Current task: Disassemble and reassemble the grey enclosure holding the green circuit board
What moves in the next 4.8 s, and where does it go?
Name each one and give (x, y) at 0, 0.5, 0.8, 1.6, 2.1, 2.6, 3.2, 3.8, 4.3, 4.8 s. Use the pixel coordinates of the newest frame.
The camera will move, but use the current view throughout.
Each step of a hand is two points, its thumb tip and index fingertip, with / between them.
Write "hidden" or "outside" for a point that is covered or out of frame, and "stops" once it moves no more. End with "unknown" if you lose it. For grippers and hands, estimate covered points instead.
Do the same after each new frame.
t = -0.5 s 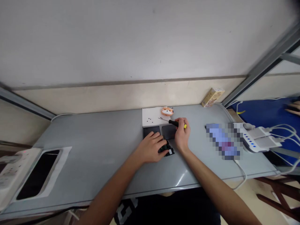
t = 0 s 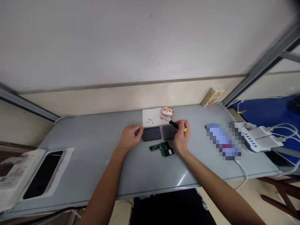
black and yellow screwdriver: (174, 124) (173, 125) (174, 125) (176, 124) (176, 124) (178, 123) (177, 122) (176, 123) (176, 123) (180, 120)
left hand: (142, 128)/(138, 134) (157, 135)/(155, 140) (153, 132)/(154, 134) (153, 132)/(154, 135) (148, 129)/(149, 133) (147, 130)/(148, 134) (143, 125)/(143, 125) (140, 125)/(141, 127) (146, 129)/(145, 128) (144, 130)/(145, 127)
right hand: (182, 121)/(176, 123) (181, 121)/(176, 125) (182, 121)/(176, 125) (185, 120)/(179, 123) (185, 119)/(179, 123) (187, 119)/(180, 122) (184, 117)/(178, 120) (182, 117)/(177, 121) (182, 116)/(177, 121) (188, 114)/(181, 118)

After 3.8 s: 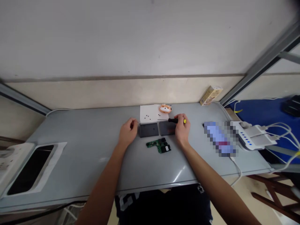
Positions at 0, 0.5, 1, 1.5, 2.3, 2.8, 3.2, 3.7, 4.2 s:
black and yellow screwdriver: (173, 121) (173, 120) (178, 117) (174, 116) (178, 116) (182, 116) (170, 146) (167, 147) (168, 142)
left hand: (137, 122)/(138, 124) (143, 126)/(142, 124) (141, 127)/(142, 124) (141, 125)/(142, 123) (158, 137)/(160, 137) (139, 125)/(135, 132) (140, 128)/(139, 130) (137, 128)/(138, 127) (136, 128)/(139, 127)
right hand: (180, 114)/(175, 119) (180, 113)/(175, 119) (186, 111)/(179, 116) (179, 112)/(174, 115) unknown

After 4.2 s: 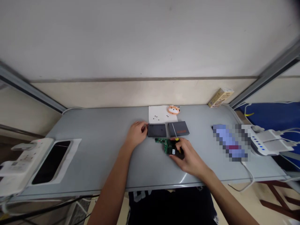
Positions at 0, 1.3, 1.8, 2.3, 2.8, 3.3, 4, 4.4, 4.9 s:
black and yellow screwdriver: (178, 142) (166, 124) (166, 125) (176, 112) (176, 117) (181, 114) (185, 111) (186, 113) (183, 113)
green circuit board: (168, 146) (159, 129) (159, 129) (162, 130) stops
left hand: (145, 128)/(148, 126) (147, 130)/(150, 126) (147, 128)/(150, 125) (163, 134)/(165, 124) (166, 137)/(167, 127) (165, 136)/(166, 126) (166, 136)/(167, 127) (167, 136)/(167, 127) (166, 134)/(166, 125)
right hand: (173, 155)/(178, 152) (165, 135)/(167, 130) (165, 136)/(166, 130) (177, 124)/(173, 118) (174, 120)/(174, 112) (177, 116)/(177, 113) (186, 108)/(182, 112) (188, 108)/(183, 113) (183, 109)/(179, 114)

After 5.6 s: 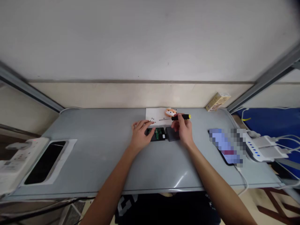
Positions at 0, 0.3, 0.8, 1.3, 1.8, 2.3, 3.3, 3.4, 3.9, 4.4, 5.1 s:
black and yellow screwdriver: (178, 117) (174, 121) (174, 121) (174, 123) (174, 122) (173, 121) (172, 119) (171, 118) (171, 120) (169, 119) (169, 120)
tiny black screw: (159, 120) (155, 126) (157, 129) hidden hidden hidden hidden hidden hidden hidden hidden
left hand: (154, 128)/(154, 124) (154, 127)/(154, 127) (158, 131)/(158, 129) (161, 140)/(162, 128) (160, 139)/(162, 128) (160, 140)/(161, 134) stops
right hand: (179, 113)/(174, 118) (177, 115)/(170, 120) (175, 118)/(175, 116) (169, 122)/(172, 121) (169, 122)/(172, 122) unknown

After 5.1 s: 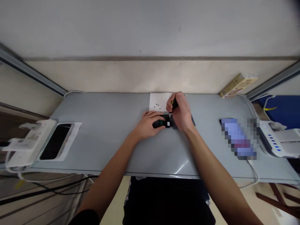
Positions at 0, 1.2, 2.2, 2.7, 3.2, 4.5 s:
right hand: (179, 94)/(173, 102) (185, 92)/(179, 105) (185, 92)/(179, 101) (179, 98)/(177, 104) (176, 96)/(180, 103) (187, 91)/(176, 98)

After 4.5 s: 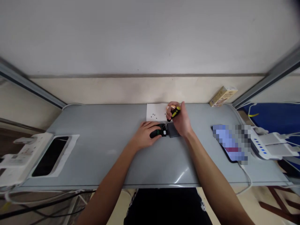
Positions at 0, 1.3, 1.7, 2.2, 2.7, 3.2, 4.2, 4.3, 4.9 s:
black and yellow screwdriver: (174, 114) (177, 110) (172, 113) (169, 114) (170, 114) (170, 114) (164, 116) (162, 118) (154, 113)
tiny black screw: (165, 114) (159, 118) (154, 123) (154, 123) (154, 123) (154, 124) (150, 124) (150, 125) hidden
left hand: (161, 135)/(162, 130) (154, 125)/(156, 123) (153, 124)/(154, 124) (153, 124)/(154, 124) (153, 124)/(153, 124) (152, 126)/(154, 125) (149, 125)/(150, 125) (149, 125)/(151, 127) (150, 125)/(152, 127)
right hand: (180, 103)/(171, 109) (183, 102)/(180, 106) (178, 103)/(174, 108) (175, 105)/(172, 108) (176, 104)/(173, 108) (174, 105)/(172, 109) (165, 111)/(165, 112) (162, 112)/(163, 113) (150, 109)/(153, 112)

